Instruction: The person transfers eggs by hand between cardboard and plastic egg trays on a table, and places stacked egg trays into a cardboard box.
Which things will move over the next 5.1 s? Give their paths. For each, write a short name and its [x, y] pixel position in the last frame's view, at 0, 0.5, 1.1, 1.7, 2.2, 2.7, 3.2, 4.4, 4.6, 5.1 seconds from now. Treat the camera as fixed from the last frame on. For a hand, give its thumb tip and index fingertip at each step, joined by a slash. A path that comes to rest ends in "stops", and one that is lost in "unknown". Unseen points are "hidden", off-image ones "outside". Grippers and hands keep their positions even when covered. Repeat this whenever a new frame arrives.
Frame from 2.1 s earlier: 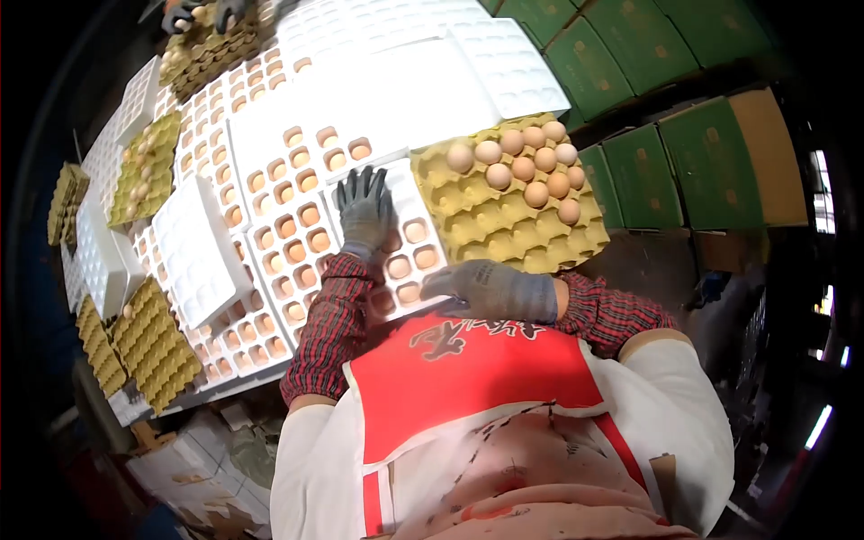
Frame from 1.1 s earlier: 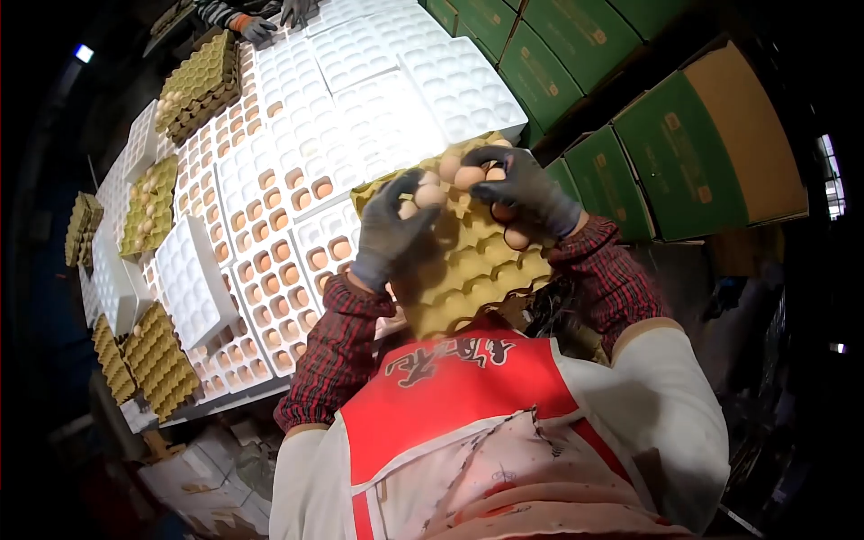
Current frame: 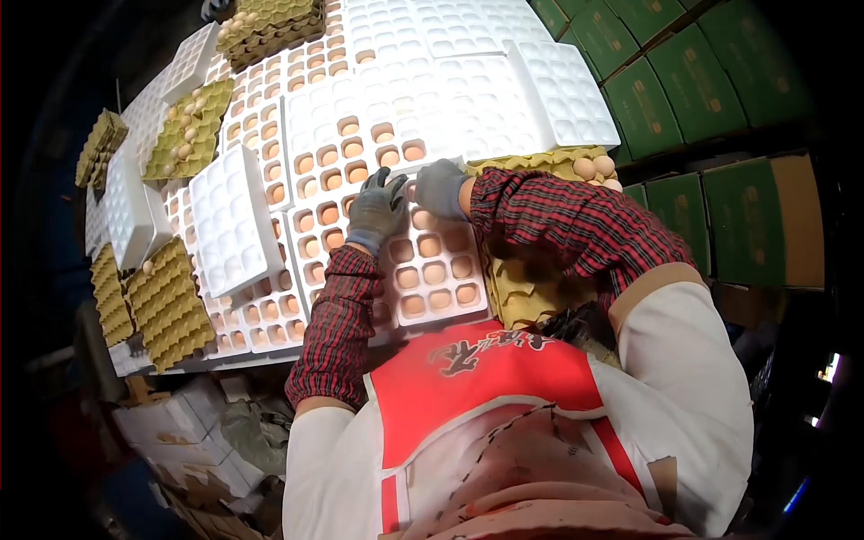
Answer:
olive cardboard egg tray: [547, 236] [547, 236] [547, 236] [547, 236] [547, 236] [547, 236] [547, 236] [547, 236] [547, 236] [559, 221]
handful of brown eggs: [428, 177] [380, 202] [412, 130] hidden hidden hidden hidden hidden hidden hidden
handful of brown eggs: hidden hidden [611, 228] [656, 230] [625, 218] [610, 170] [632, 158] hidden hidden hidden
handful of brown eggs: hidden hidden hidden [602, 193] [595, 171] [515, 147] [417, 129] hidden hidden hidden
left hand: [405, 197]/[404, 180] [374, 198]/[367, 183] [430, 129]/[422, 112] [608, 234]/[609, 214] [609, 210]/[602, 187] [587, 171]/[581, 155] [420, 140]/[413, 120] [307, 105]/[303, 92] [318, 101]/[309, 88] [605, 159]/[605, 107]
right hand: [433, 204]/[428, 197] [419, 128]/[413, 121] [613, 174]/[615, 152] [643, 239]/[647, 218] [623, 227]/[623, 200] [613, 198]/[610, 174] [625, 168]/[620, 154] [344, 149]/[349, 120] [538, 174]/[554, 156] [641, 201]/[650, 188]

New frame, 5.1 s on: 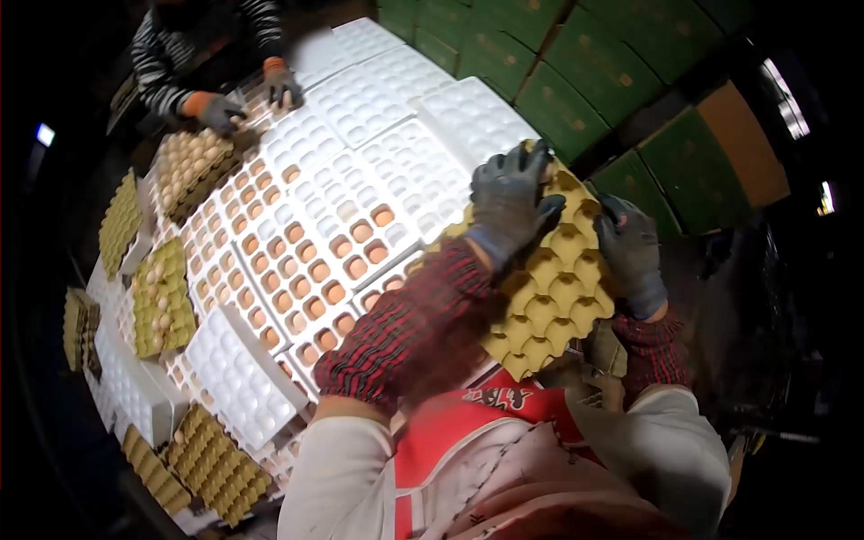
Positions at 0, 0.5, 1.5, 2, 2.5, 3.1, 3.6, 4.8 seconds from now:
olive cardboard egg tray: [533, 263] [500, 258] [128, 488] [150, 476] stops
pale egg: [543, 173] [330, 223] hidden hidden hidden hidden hidden hidden
handful of brown eggs: hidden hidden hidden hidden hidden hidden [556, 315] [439, 219]
left hand: [553, 199]/[535, 148] [334, 225]/[322, 215] [150, 529]/[164, 524] [144, 489]/[144, 511] [138, 429]/[127, 432] [553, 357]/[550, 348] [539, 334]/[531, 327] [409, 229]/[395, 217]
right hand: [599, 217]/[603, 199] [578, 218]/[577, 210] [367, 329]/[358, 301] [392, 348]/[383, 322] [420, 421]/[423, 408] [567, 344]/[559, 332] [557, 315]/[546, 306] [441, 225]/[442, 210]

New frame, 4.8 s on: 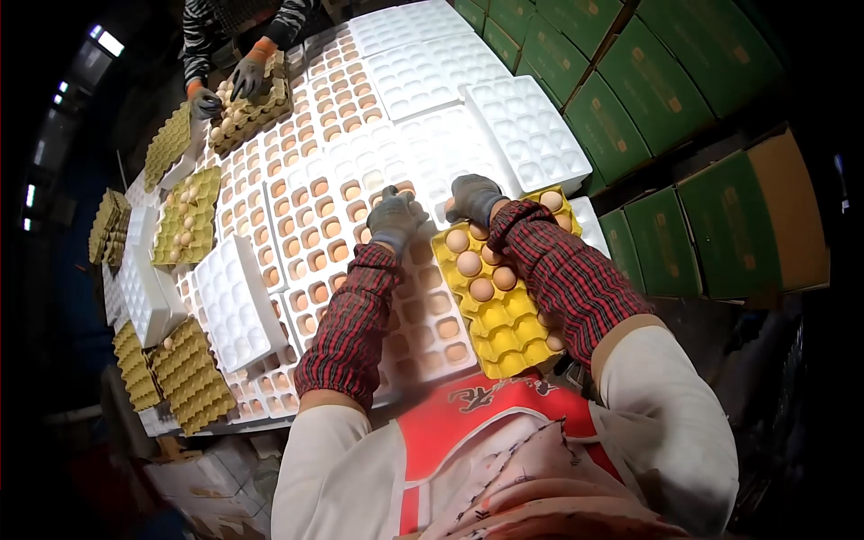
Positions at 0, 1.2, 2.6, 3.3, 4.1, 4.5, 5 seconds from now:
bright yellow egg tray: [510, 279] [517, 286] [367, 307] stops
handful of brown eggs: hidden hidden [414, 322] [445, 291] [545, 332] hidden hidden
left hand: [421, 209]/[412, 195] [470, 327]/[467, 303] [409, 381]/[403, 362] [380, 362]/[370, 335] [507, 334]/[516, 315] [542, 313]/[547, 283] [397, 353]/[384, 335]
right hand: [453, 213]/[459, 200] [576, 250]/[559, 249] [425, 346]/[415, 322] [444, 317]/[445, 291] [541, 335]/[544, 315] [563, 294]/[571, 272] [399, 291]/[389, 274]

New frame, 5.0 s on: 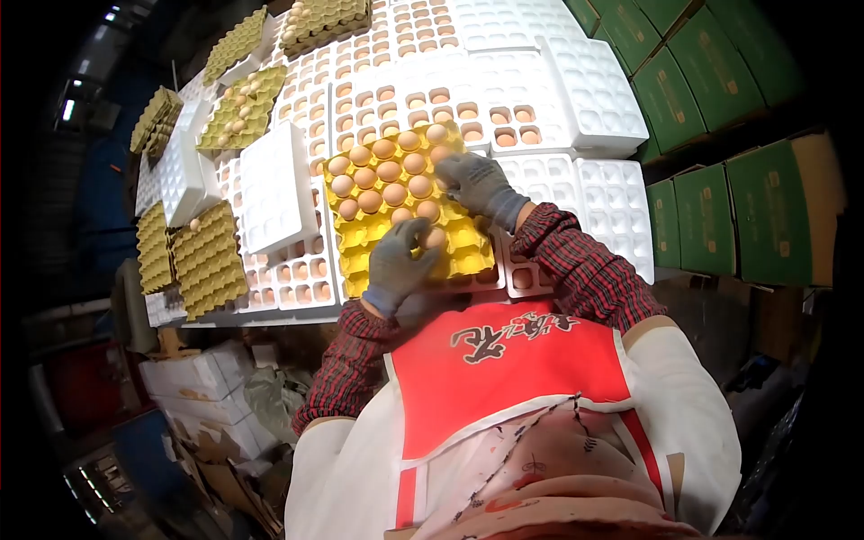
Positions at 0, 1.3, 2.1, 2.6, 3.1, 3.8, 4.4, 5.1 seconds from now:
handful of brown eggs: [429, 235] [473, 205] [573, 240] [622, 261] hidden hidden hidden hidden
handful of brown eggs: [443, 159] [584, 258] hidden hidden hidden hidden hidden hidden
handful of brown eggs: hidden hidden hidden hidden [367, 200] [364, 158] [422, 188] hidden
handful of brown eggs: hidden hidden hidden hidden [435, 141] [438, 128] [492, 149] hidden
left hand: [432, 245]/[423, 224] [474, 222]/[471, 194] [651, 251]/[655, 242] [603, 246]/[608, 225] [373, 213]/[375, 190] [355, 155]/[364, 136] [420, 192]/[438, 165] [529, 191]/[535, 169]
right hand: [447, 188]/[441, 169] [581, 269]/[595, 250] [641, 272]/[646, 257] [635, 266]/[638, 256] [439, 171]/[433, 153] [435, 135]/[435, 114] [475, 153]/[481, 140] [537, 212]/[540, 192]

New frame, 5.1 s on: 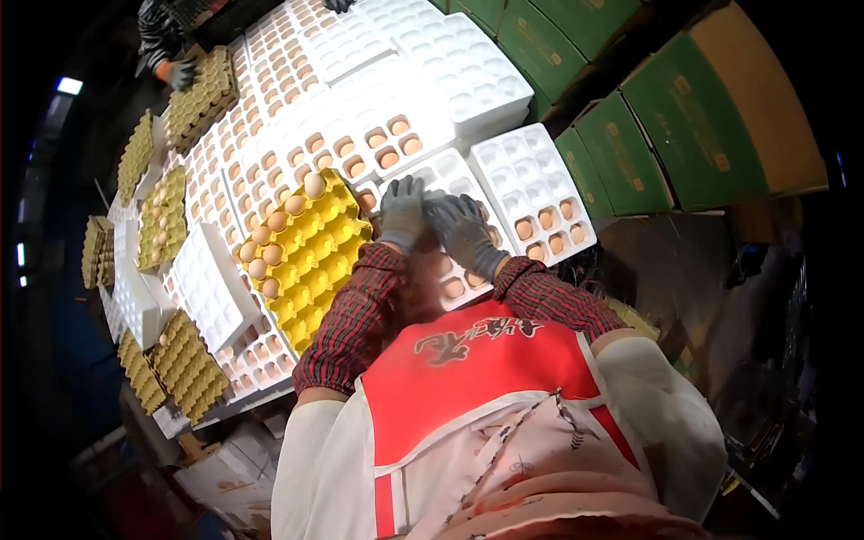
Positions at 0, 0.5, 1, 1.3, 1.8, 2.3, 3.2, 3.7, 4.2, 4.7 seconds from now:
handful of brown eggs: [265, 273] [255, 270] [257, 261] [235, 267] [250, 258] [372, 232] hidden hidden hidden hidden
handful of brown eggs: [313, 185] [297, 182] [289, 185] [284, 188] [401, 186] [515, 196] hidden hidden hidden hidden
handful of brown eggs: hidden hidden hidden hidden hidden [254, 241] [254, 241] [252, 238] [249, 251] [429, 181]
left hand: [426, 202]/[424, 178] [284, 286]/[277, 268] [272, 266]/[262, 255] [238, 273]/[234, 251] [260, 279]/[249, 260] [377, 249]/[365, 221] [458, 163]/[448, 138] [256, 242]/[251, 220] [253, 259]/[248, 242] [422, 185]/[414, 167]
right hand: [438, 223]/[432, 202] [318, 200]/[296, 180] [290, 213]/[285, 203] [277, 200]/[270, 184] [272, 216]/[273, 210] [504, 206]/[512, 186] [500, 174]/[500, 156] [367, 246]/[356, 211] [442, 183]/[438, 163] [445, 188]/[446, 169]

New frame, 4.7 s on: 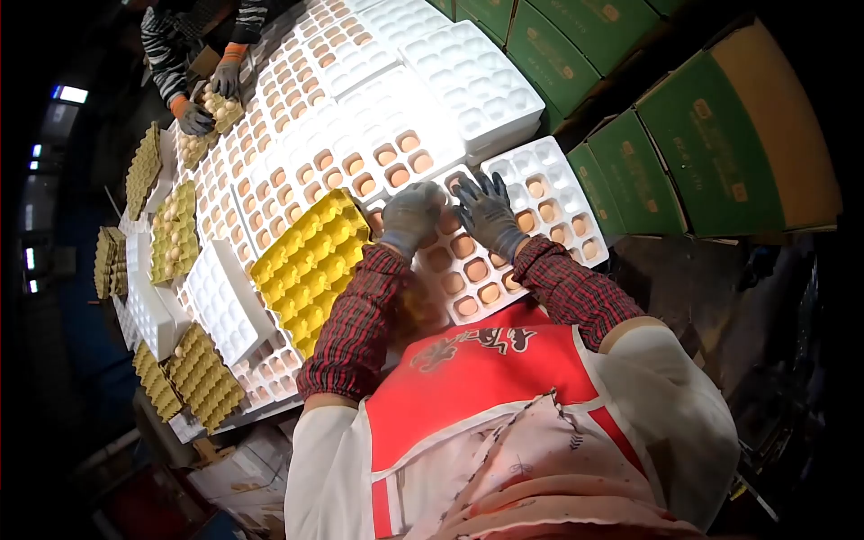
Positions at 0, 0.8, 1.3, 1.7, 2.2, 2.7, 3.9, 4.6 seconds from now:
bright yellow egg tray: [320, 273] [325, 290] [204, 324] [211, 321] stops
handful of brown eggs: hidden hidden hidden [330, 343] [355, 311] [332, 292] hidden hidden
handful of brown eggs: hidden hidden hidden [376, 311] [392, 281] hidden hidden hidden
left hand: [433, 206]/[424, 187] [361, 345]/[349, 317] [241, 378]/[225, 354] [280, 356]/[267, 336] [365, 315]/[354, 298] [339, 295]/[336, 272] [513, 181]/[513, 163] [475, 249]/[469, 229]
right hand: [457, 207]/[457, 187] [388, 299]/[383, 258] [324, 325]/[309, 289] [399, 323]/[386, 306] [390, 293]/[385, 276] [381, 259]/[377, 245] [568, 205]/[570, 195] [511, 169]/[511, 153]

